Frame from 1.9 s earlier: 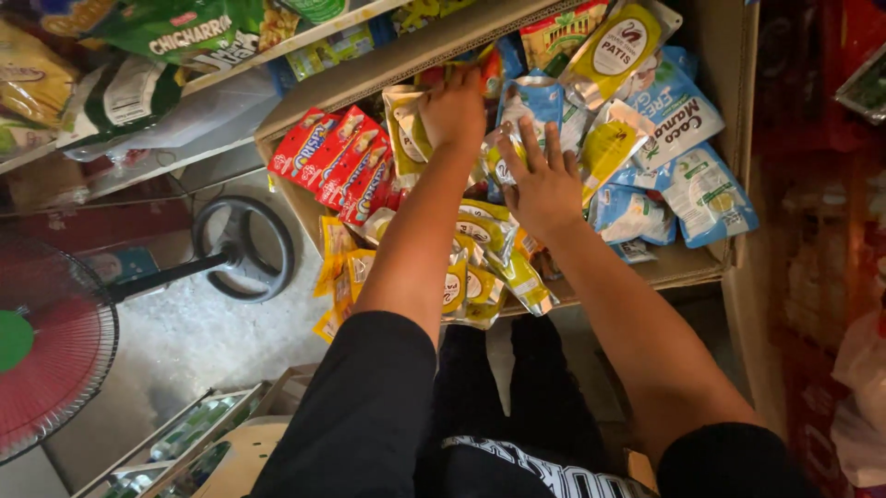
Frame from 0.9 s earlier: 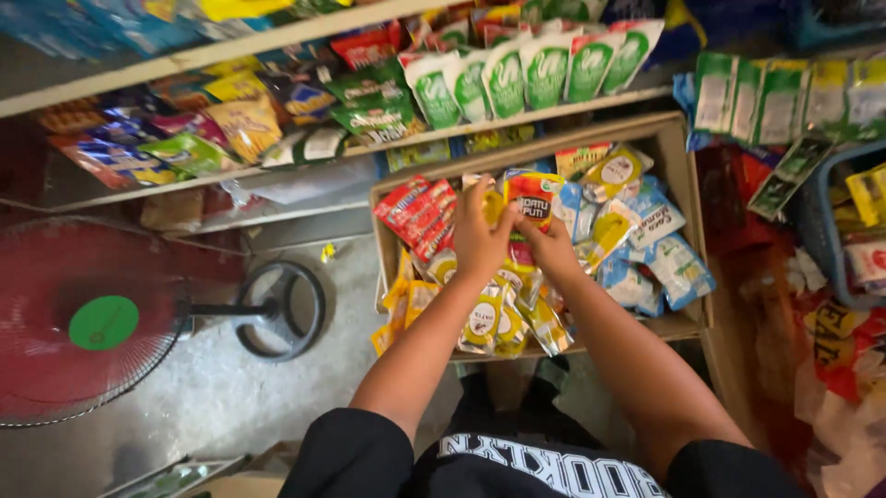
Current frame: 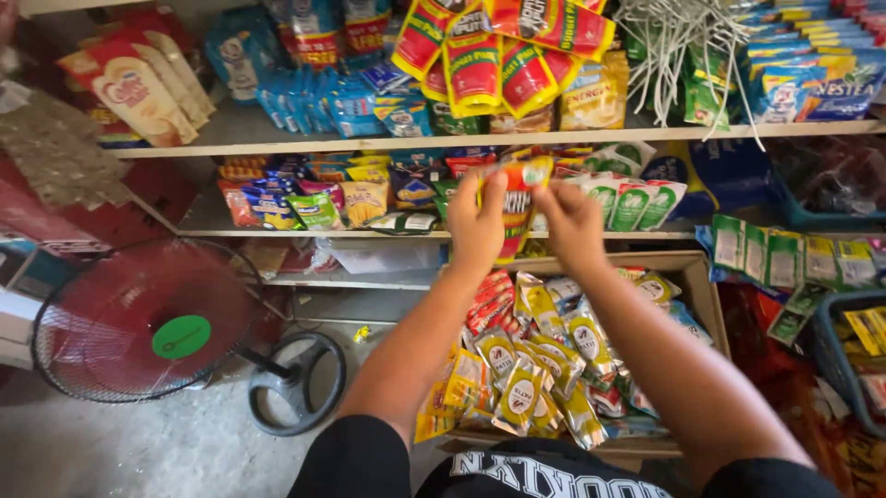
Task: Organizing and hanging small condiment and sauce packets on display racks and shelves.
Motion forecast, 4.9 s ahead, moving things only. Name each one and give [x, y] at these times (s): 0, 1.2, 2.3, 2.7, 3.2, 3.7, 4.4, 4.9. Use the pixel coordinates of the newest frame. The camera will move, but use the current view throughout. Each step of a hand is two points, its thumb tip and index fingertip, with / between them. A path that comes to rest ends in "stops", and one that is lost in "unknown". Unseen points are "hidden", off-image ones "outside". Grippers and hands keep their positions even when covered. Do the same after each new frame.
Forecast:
red and yellow Datu Puti pouch: [514, 208] [454, 54] [476, 53] [471, 61] [480, 63] hidden hidden hidden
left hand: [501, 177]/[498, 172] outside outside outside unknown
right hand: [536, 193]/[533, 201] outside/[488, 20] outside outside [486, 9]/outside [566, 109]/[564, 126] [570, 333]/[566, 330] [531, 419]/[531, 363]

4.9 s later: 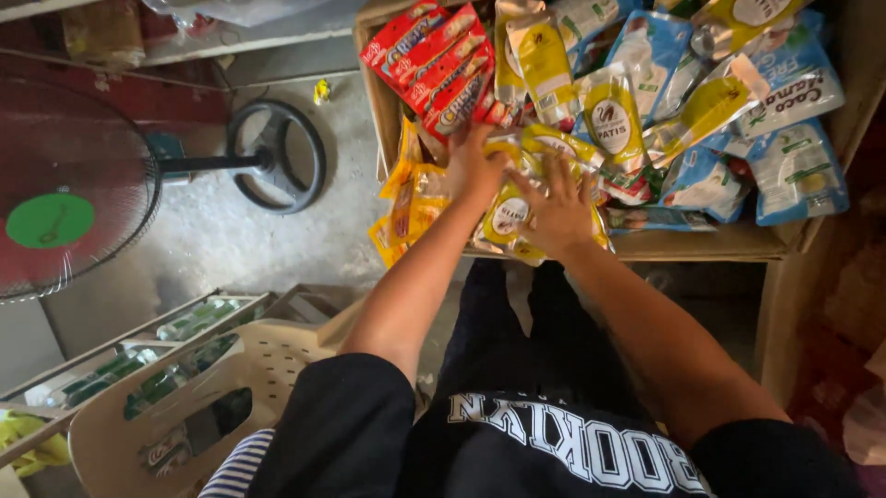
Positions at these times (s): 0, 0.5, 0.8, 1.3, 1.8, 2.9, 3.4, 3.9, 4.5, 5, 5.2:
yellow and silver Patis pouch: [554, 148] [556, 148] [599, 120] [605, 105] [550, 142] stops
yellow and silver Patis pouch: [509, 217] [509, 217] [509, 217] [595, 168] [575, 187] [508, 246] [508, 246] [508, 246] [508, 246] hidden hidden
left hand: [504, 153]/[491, 127] [555, 69]/[552, 47] [513, 182]/[494, 165] [589, 126]/[577, 120] [536, 225]/[532, 213] [480, 82]/[476, 61] unknown
right hand: [512, 236]/[510, 169] [570, 158]/[608, 95] [624, 121]/[660, 93] [584, 199]/[606, 180] [529, 248]/[532, 233] [524, 57]/[520, 48] unknown

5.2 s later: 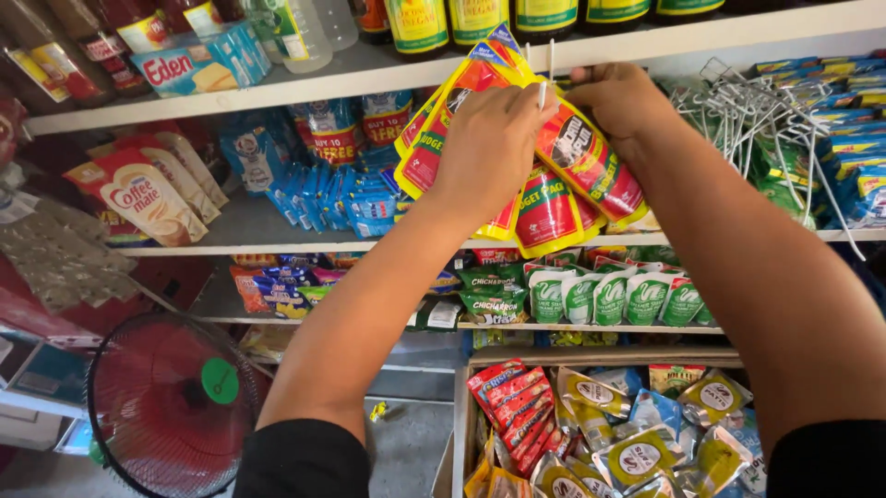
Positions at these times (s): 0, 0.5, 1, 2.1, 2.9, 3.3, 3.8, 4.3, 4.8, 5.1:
bunch of red and yellow Datu Puti pouches on a wire hook: [523, 149] [519, 152] [541, 160] [533, 165] [542, 158] [554, 142] [542, 254] [542, 285] [565, 269] [566, 304]
left hand: [548, 114]/[542, 95] [544, 107]/[543, 94] [553, 132]/[533, 126] [568, 113]/[544, 106] [609, 60]/[589, 46] [616, 32]/[585, 19] [550, 178]/[524, 177] [551, 195]/[544, 189] [457, 221]/[468, 227] [486, 279]/[492, 264]
right hand: [560, 92]/[566, 80] [564, 95]/[579, 84] [551, 98]/[543, 123] [557, 107]/[550, 113] [562, 108]/[556, 121] [560, 103]/[544, 118] [543, 95]/[522, 92] [553, 170]/[542, 184] [639, 123]/[626, 141] [636, 155]/[623, 171]

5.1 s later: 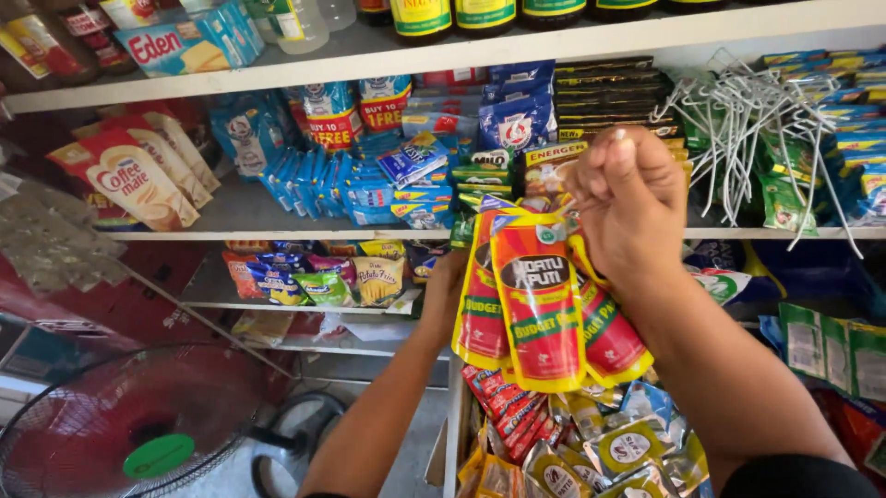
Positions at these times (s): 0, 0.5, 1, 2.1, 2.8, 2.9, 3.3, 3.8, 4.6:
bunch of red and yellow Datu Puti pouches on a wire hook: [547, 293] [595, 364] [653, 405] [658, 395] [654, 388] [655, 386] [638, 390] [625, 402] [640, 420]
left hand: [470, 263]/[476, 248] [524, 291]/[537, 278] [628, 372]/[633, 339] [641, 446]/[642, 407] [647, 417]/[634, 383] [647, 417]/[624, 387] [612, 427]/[601, 399] [601, 400]/[584, 397] [618, 397]/[613, 397]
right hand: [624, 140]/[610, 157] [770, 229]/[721, 271] [840, 293]/[778, 346] [739, 334]/[729, 372] [717, 360]/[709, 364] [711, 372]/[701, 367] [665, 396]/[651, 378] [645, 427]/[647, 430] [667, 437]/[669, 444]

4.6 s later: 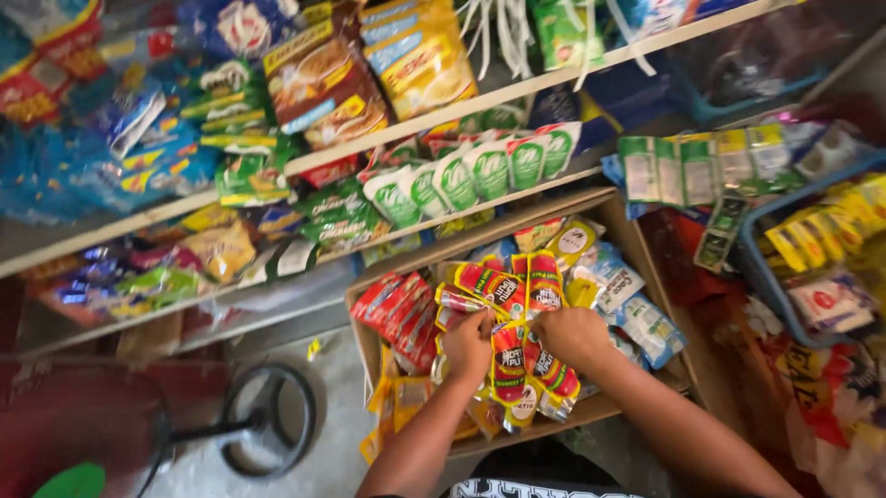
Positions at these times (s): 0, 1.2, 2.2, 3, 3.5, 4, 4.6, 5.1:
bunch of red and yellow Datu Puti pouches on a wire hook: [515, 325] outside outside outside outside outside outside outside
left hand: [491, 312]/[489, 312] outside outside outside unknown
right hand: [540, 332]/[546, 335] outside outside outside outside outside outside outside

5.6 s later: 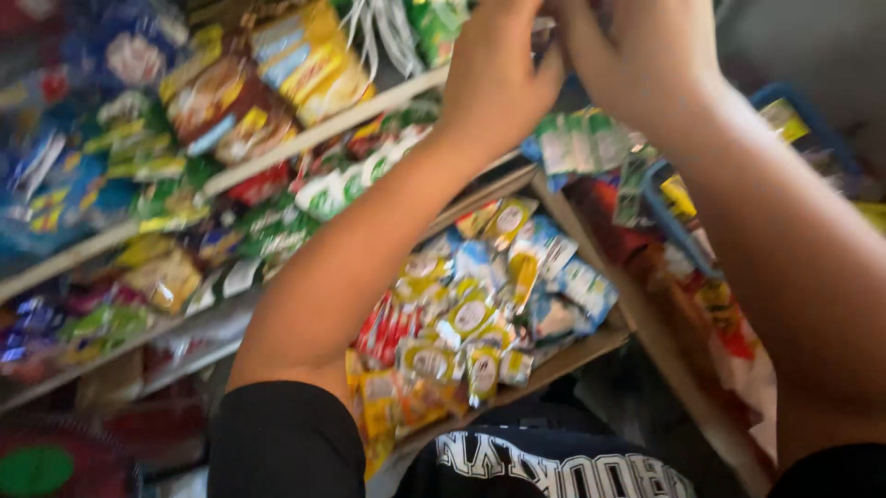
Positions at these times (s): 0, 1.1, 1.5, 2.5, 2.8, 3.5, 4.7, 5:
white wire hook: hidden hidden hidden hidden hidden [243, 144] outside [2, 69]
left hand: [556, 41]/outside [469, 344]/[462, 321] [462, 219]/[460, 205] unknown

